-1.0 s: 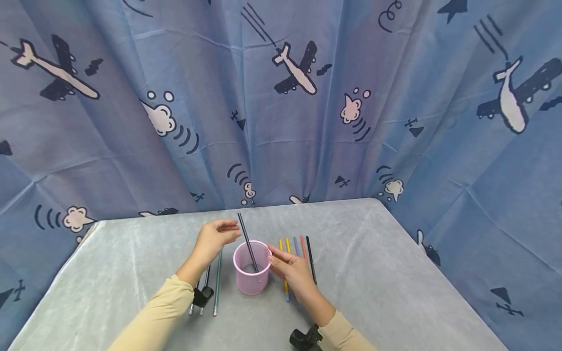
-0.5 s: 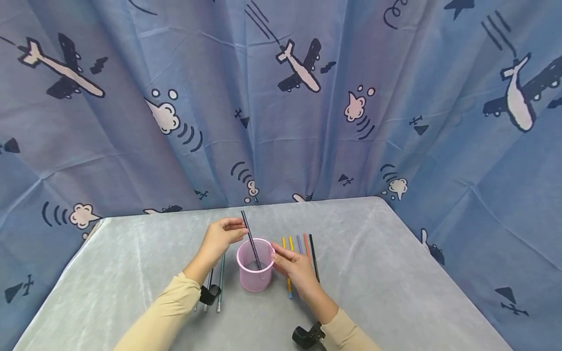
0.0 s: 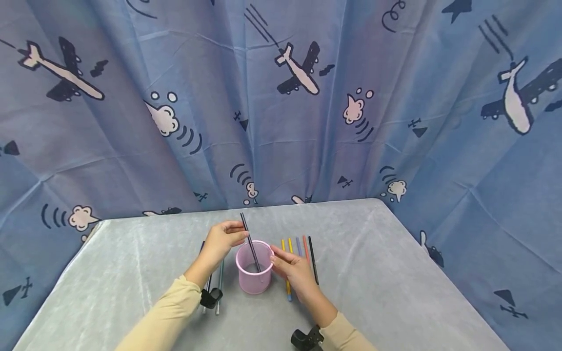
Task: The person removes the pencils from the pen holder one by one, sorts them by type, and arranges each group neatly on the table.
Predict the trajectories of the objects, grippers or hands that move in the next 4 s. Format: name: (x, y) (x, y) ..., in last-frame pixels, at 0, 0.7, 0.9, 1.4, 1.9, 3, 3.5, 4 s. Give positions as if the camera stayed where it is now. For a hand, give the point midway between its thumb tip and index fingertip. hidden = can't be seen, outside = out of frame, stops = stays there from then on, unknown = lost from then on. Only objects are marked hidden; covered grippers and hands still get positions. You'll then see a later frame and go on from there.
dark striped pencil: (250, 243) (250, 242) (250, 242) (250, 241) (236, 223) (205, 241) (195, 255) hidden
left hand: (257, 228) (257, 227) (257, 226) (258, 223) (242, 202) (215, 215) (212, 227) unknown

